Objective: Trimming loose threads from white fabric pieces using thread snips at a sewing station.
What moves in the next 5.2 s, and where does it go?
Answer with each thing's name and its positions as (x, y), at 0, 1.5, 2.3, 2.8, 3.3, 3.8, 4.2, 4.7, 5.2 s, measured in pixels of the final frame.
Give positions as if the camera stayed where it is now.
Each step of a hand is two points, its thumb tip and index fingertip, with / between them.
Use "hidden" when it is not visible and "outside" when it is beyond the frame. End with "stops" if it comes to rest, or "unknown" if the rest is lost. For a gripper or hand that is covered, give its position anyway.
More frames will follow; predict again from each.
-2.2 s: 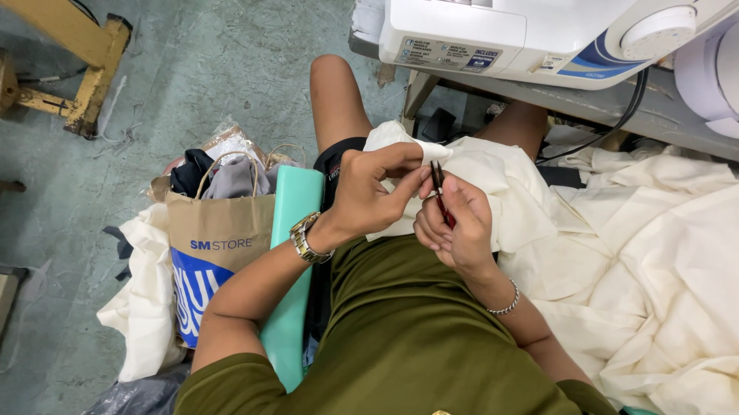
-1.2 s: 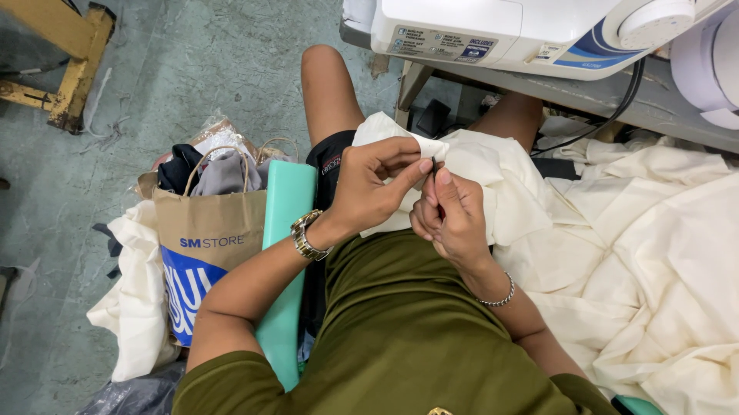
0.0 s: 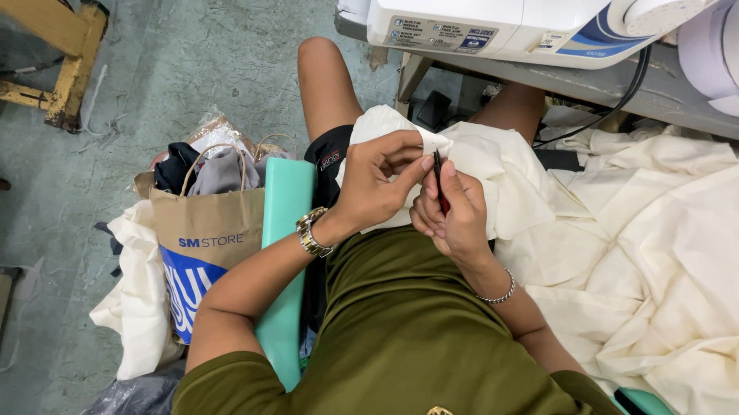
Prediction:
left hand: (427, 154)/(433, 148) (433, 162)/(441, 152) (428, 158)/(432, 167) (428, 158)/(430, 168) (429, 158)/(431, 168) (430, 159)/(433, 169) (425, 155)/(431, 158) (412, 180)/(417, 188) (406, 159)/(412, 159)
right hand: (452, 164)/(431, 200) (451, 166)/(428, 199) (451, 170)/(427, 201) (450, 171)/(430, 204) (451, 174)/(430, 205) (452, 176)/(432, 209) (453, 175)/(434, 206) (421, 178)/(423, 191) (401, 194)/(420, 204)

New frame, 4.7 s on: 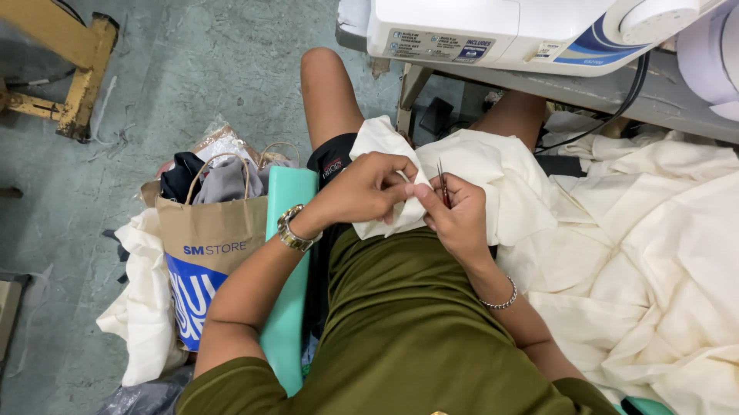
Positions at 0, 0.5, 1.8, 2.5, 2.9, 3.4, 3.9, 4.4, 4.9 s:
red-handled thread snips: (445, 193) (430, 201) (445, 216) (437, 212) (438, 213) (438, 212) (438, 206) (439, 204) (439, 194)
white fabric piece with embroidered logo: (458, 167) (459, 170) (470, 176) stops
left hand: (411, 187)/(416, 195) (406, 167)/(411, 166) (426, 168)/(426, 165) (424, 174)/(427, 180) (424, 175)/(426, 175) (426, 175)/(428, 177) (423, 178)/(440, 167) (430, 170)/(433, 177) (429, 170)/(430, 176)
right hand: (421, 185)/(423, 197) (401, 201)/(420, 211) (459, 189)/(423, 217) (448, 190)/(405, 196) (448, 191)/(409, 200) (447, 190)/(407, 198) (445, 184)/(416, 204) (450, 183)/(421, 210) (449, 182)/(433, 217)

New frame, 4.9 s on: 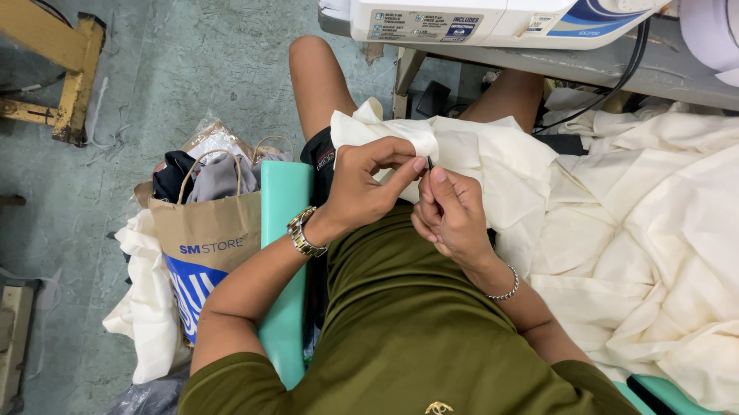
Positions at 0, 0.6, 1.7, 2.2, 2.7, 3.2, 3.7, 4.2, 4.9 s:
red-handled thread snips: (432, 179) (430, 179) (433, 178) (436, 185) (436, 185) (443, 193) (440, 193) (429, 209) (433, 198)
white fabric piece with embroidered logo: (462, 158) (460, 157) (463, 155) (462, 156) (458, 153) (453, 150) (400, 143) (447, 161) (451, 158)
left hand: (419, 155)/(420, 161) (417, 156)/(421, 150) (418, 159)/(422, 149) (420, 163)/(424, 153) (417, 159)/(422, 151) (415, 151)/(411, 168) (290, 97)/(293, 87) (415, 159)/(417, 149) (418, 164)/(420, 164)
right hand: (442, 166)/(427, 203) (443, 164)/(425, 199) (445, 165)/(429, 199) (447, 163)/(428, 196) (447, 165)/(431, 195) (418, 179)/(419, 185) (418, 187)/(415, 193) (442, 183)/(407, 215) (447, 174)/(406, 197)

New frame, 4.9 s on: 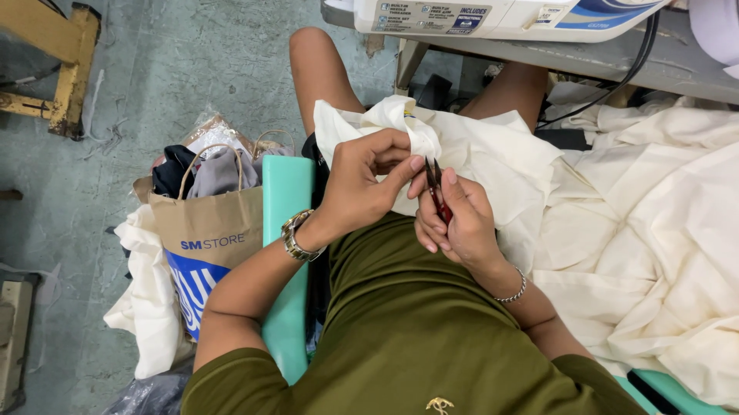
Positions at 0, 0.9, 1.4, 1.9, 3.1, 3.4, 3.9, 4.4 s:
red-handled thread snips: (438, 194) (438, 191) (443, 188) (443, 187) (439, 181) (440, 181) (442, 182) (438, 176)
left hand: (423, 160)/(425, 159) (424, 158)/(429, 156) (421, 159)/(439, 150) (433, 154)/(444, 157) (425, 159)/(433, 149) (425, 158)/(435, 146) (426, 158)/(434, 146) (422, 158)/(430, 142)
right hand: (451, 169)/(409, 193) (450, 167)/(410, 185) (451, 165)/(420, 187) (455, 169)/(423, 194) (450, 163)/(429, 196) stops

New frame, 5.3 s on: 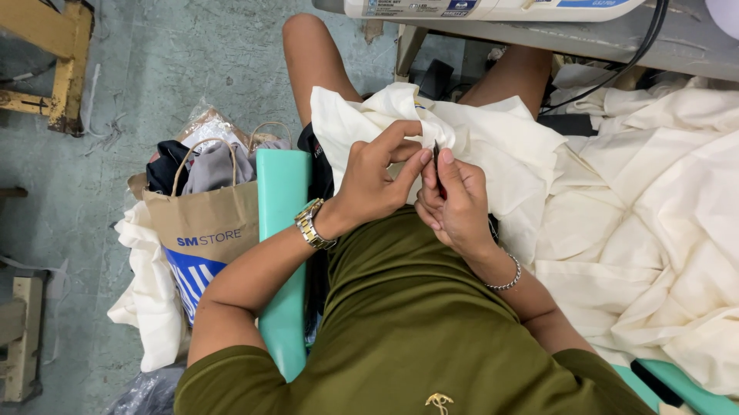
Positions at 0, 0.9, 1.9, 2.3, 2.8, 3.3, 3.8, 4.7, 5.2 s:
red-handled thread snips: (438, 168) (435, 166) (434, 167) (452, 176) (455, 149) (431, 180) (410, 188) (552, 106) (485, 72)
white fabric piece with embroidered logo: (456, 138) (456, 138) (455, 138) (450, 136) (436, 138) (442, 139) (439, 142) (439, 162) (372, 165)
left hand: (421, 149)/(427, 136) (421, 150)/(430, 134) (419, 139)/(423, 145) (420, 136)/(425, 144) (424, 150)/(422, 163) (399, 130)/(380, 128) (369, 142)/(364, 136) (404, 201)/(399, 207) (243, 127)/(248, 102)
right hand: (450, 150)/(428, 186) (449, 151)/(432, 189) (446, 150)/(427, 187) (460, 151)/(434, 177) (440, 149)/(429, 155) (404, 169)/(409, 174) (386, 185)/(391, 190) (521, 75)/(522, 67) (479, 86)/(441, 61)

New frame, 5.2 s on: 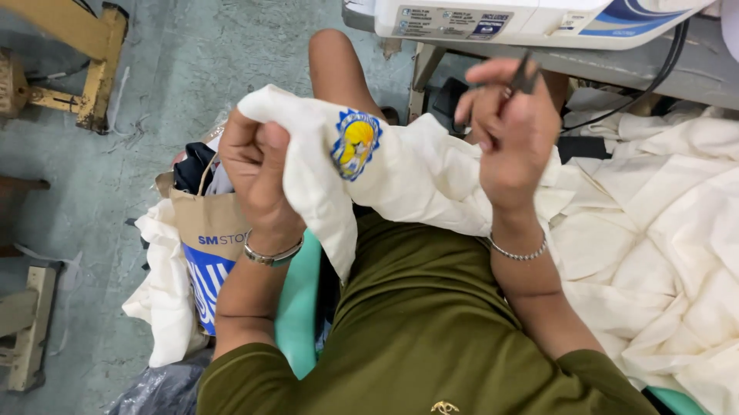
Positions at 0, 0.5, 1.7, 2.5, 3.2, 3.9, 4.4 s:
red-handled thread snips: (514, 88) (463, 167) (432, 185) (429, 173) (429, 170) (433, 161) (431, 155)
white fabric piece with embroidered logo: (398, 171) (430, 173) (451, 157) (452, 150) (452, 147) stops
left hand: (281, 128)/(286, 106) (387, 137)/(403, 133) (414, 144)/(409, 140) (407, 136)/(405, 138) (410, 141)/(413, 138) (417, 136)/(419, 133) (420, 137)/(420, 129)
right hand: (508, 101)/(471, 76) (407, 158)/(425, 130) (443, 167)/(403, 184) (433, 156)/(396, 163) (434, 150)/(403, 170) (440, 145)/(411, 170) (439, 144)/(418, 175)

